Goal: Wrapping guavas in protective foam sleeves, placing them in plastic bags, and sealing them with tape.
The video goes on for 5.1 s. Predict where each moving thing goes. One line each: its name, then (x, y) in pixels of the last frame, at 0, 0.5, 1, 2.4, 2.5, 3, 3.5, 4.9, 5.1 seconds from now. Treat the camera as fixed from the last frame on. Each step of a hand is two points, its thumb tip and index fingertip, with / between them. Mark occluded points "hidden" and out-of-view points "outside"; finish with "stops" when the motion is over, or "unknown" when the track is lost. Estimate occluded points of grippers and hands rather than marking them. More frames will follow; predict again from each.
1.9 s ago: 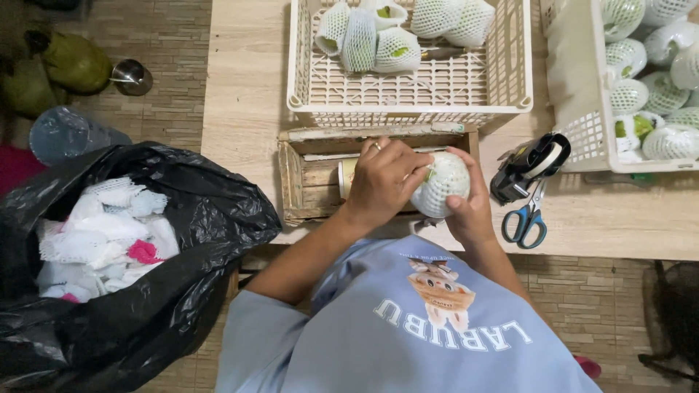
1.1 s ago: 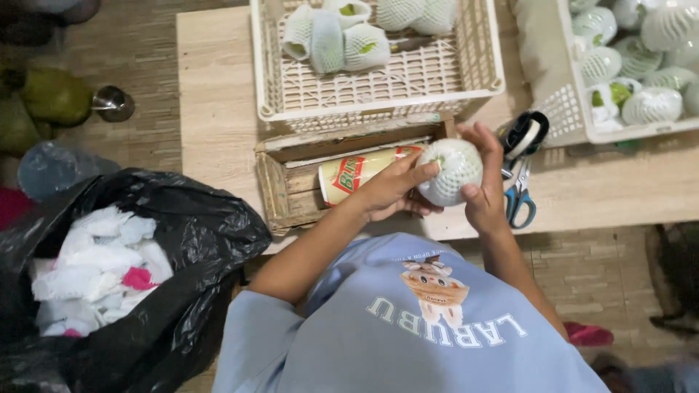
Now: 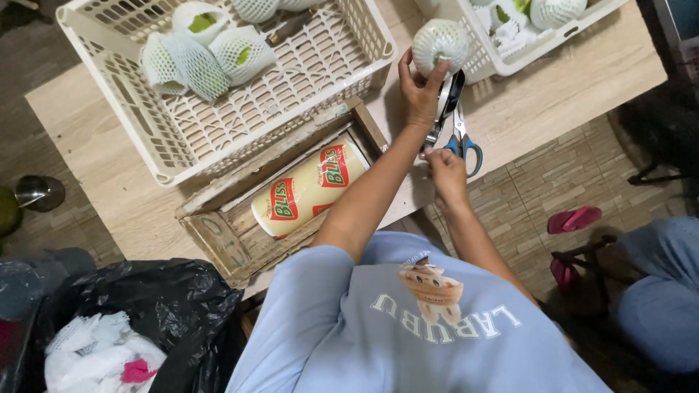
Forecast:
plastic-wrapped guava in white foam net: (440, 47) (444, 45) (459, 81) (427, 53) (423, 53) (428, 62) (428, 59) (438, 66) (434, 64)
left hand: (444, 65)/(419, 47) (448, 70)/(418, 42) (464, 126)/(438, 54) (404, 43)/(402, 43) (393, 38)/(400, 47) (416, 60)/(406, 52) (418, 57)/(410, 51) (450, 83)/(407, 42) (433, 62)/(406, 43)
right hand: (428, 149)/(424, 156) (415, 162)/(417, 168) (465, 120)/(469, 142) (463, 105)/(470, 121) (448, 127)/(453, 137) (435, 126)/(432, 126) (420, 156)/(420, 162) (448, 80)/(452, 115) (441, 86)/(447, 107)

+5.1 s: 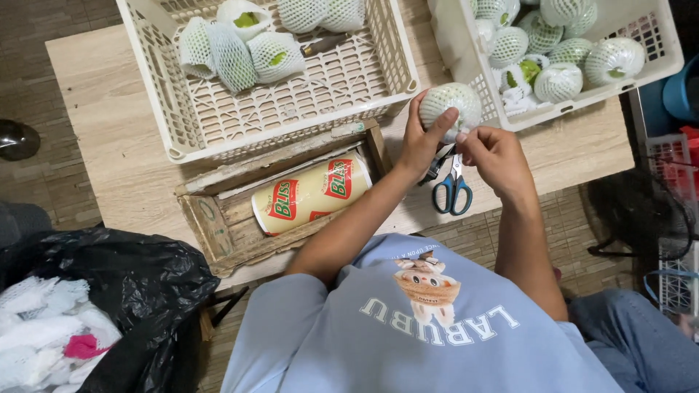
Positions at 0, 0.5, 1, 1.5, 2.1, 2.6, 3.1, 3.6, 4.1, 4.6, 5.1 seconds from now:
plastic-wrapped guava in white foam net: (450, 111) (450, 96) (509, 41) (558, 1) stops
green guava in bluish-white foam net: (232, 58) (232, 58) (232, 58) (232, 58) (232, 58) (232, 58) (217, 49) (241, 88) (298, 142) (315, 138) (316, 151)
left hand: (459, 112)/(435, 90) (447, 83)/(437, 76) (492, 91)/(457, 52) (318, 172)/(312, 166) (276, 190)/(281, 193) (224, 93)/(199, 86) (235, 47)/(204, 78) (212, 80)/(260, 97) (253, 116)/(323, 132) (291, 153)/(306, 154) (280, 164)/(283, 142)
right hand: (459, 133)/(460, 152) (458, 125)/(470, 138) (539, 37)/(522, 29) outside unknown

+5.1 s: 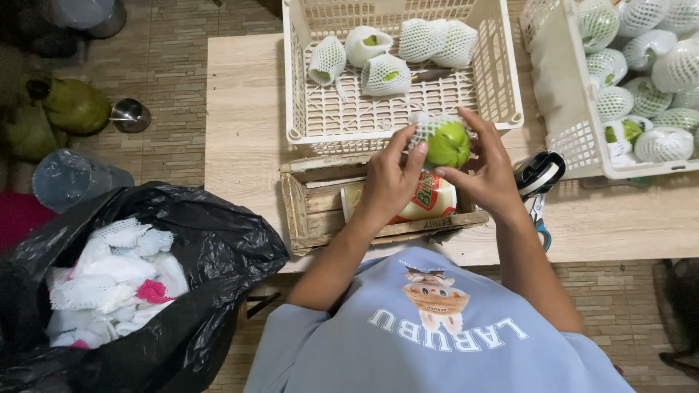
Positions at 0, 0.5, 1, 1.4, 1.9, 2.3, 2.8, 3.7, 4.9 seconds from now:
green guava in bluish-white foam net: (442, 143) (449, 137) (429, 141) (436, 144) (438, 145) (419, 142) (424, 148) (459, 145) (442, 182)
left hand: (419, 142)/(418, 128) (442, 173)/(443, 157) (405, 129)/(424, 118) (448, 148)/(424, 121) (467, 163)/(434, 137) (423, 146)/(414, 130) (426, 153)/(418, 136) (421, 155)/(434, 148) (408, 198)/(409, 183)
right hand: (436, 171)/(466, 108) (439, 163)/(483, 117) (436, 161)/(461, 148) (425, 164)/(448, 133) (439, 158)/(460, 133) (457, 163)/(506, 114) (419, 176)/(454, 122) (461, 168)/(485, 125) (446, 198)/(435, 161)

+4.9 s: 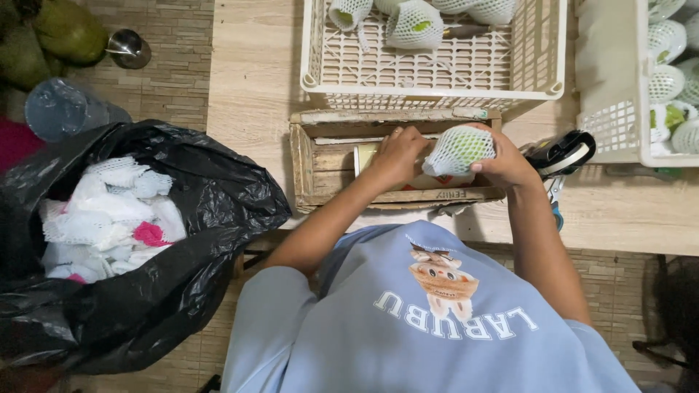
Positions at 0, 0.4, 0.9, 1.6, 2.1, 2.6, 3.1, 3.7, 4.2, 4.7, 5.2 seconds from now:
green guava in bluish-white foam net: (461, 151) (471, 135) (482, 127) (451, 161) (438, 156) (434, 153) (430, 150) (437, 141) (434, 147) (435, 152) (430, 160)
Bliss cling film roll: (413, 164) (419, 161) (414, 155) (419, 152) (419, 150) (395, 140) (414, 151) stops
left hand: (421, 165)/(424, 149) (379, 155)/(378, 152) (451, 148)/(454, 119) (462, 89)/(464, 94) (481, 83)/(477, 86) (494, 133)/(494, 138) (437, 221)/(429, 222) (437, 140)/(434, 138) (446, 171)/(431, 131) (414, 162)/(418, 167) (435, 170)/(432, 155)
right hand: (464, 168)/(457, 126) (478, 150)/(469, 114) (489, 138)/(482, 107) (454, 171)/(457, 147) (440, 155)/(442, 143) (439, 131)/(432, 134) (442, 142)/(437, 152) (437, 163)/(450, 133) (473, 143)/(433, 156) (438, 169)/(437, 136) (545, 213)/(552, 232)

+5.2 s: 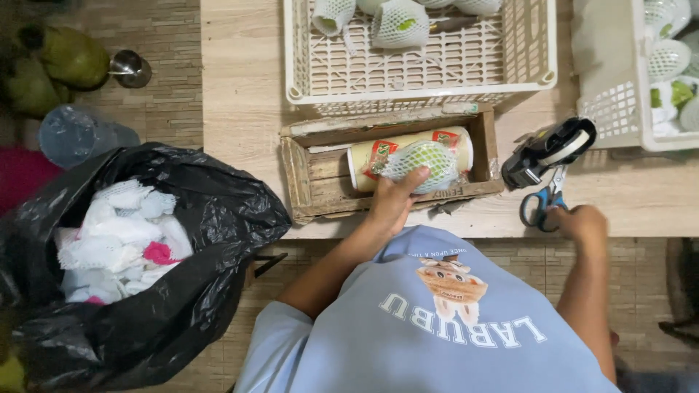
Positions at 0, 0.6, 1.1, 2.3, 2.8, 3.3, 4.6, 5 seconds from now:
green guava in bluish-white foam net: (422, 166) (414, 153) (416, 164) (412, 167) (393, 169) (395, 142) (423, 127) (431, 123)
blue-handled scissors: (547, 201) (598, 219) (532, 164) (469, 143) (521, 192) (561, 231) (540, 207) (540, 207)
left hand: (426, 176)/(424, 160) (419, 165)/(421, 151) (419, 174)/(421, 153) (414, 173)/(410, 157) (400, 182)/(390, 142) (390, 160)/(395, 133) (422, 157)/(414, 116) (436, 159)/(406, 96)
right hand: (550, 206)/(558, 225) (582, 231)/(589, 235) (535, 194)/(547, 151) (485, 169)/(476, 128) (430, 163)/(438, 143) (555, 233)/(552, 250) unknown

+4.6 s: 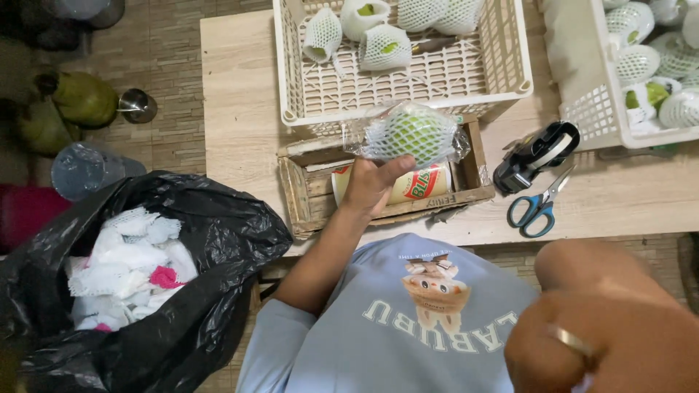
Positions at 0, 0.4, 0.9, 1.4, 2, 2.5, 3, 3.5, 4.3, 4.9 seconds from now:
green guava in bluish-white foam net: (412, 135) (419, 131) (423, 162) (425, 181) (420, 199) (413, 203) (415, 209) (422, 210) (428, 200) (421, 191)
left hand: (413, 163)/(402, 126) (426, 163)/(393, 108) (392, 139)/(395, 144) (412, 201)/(412, 171) (409, 187)/(403, 166) (394, 197)/(400, 180) (390, 195)/(391, 190) (382, 189)/(389, 186) (400, 179)/(404, 175) (389, 159)/(395, 155)

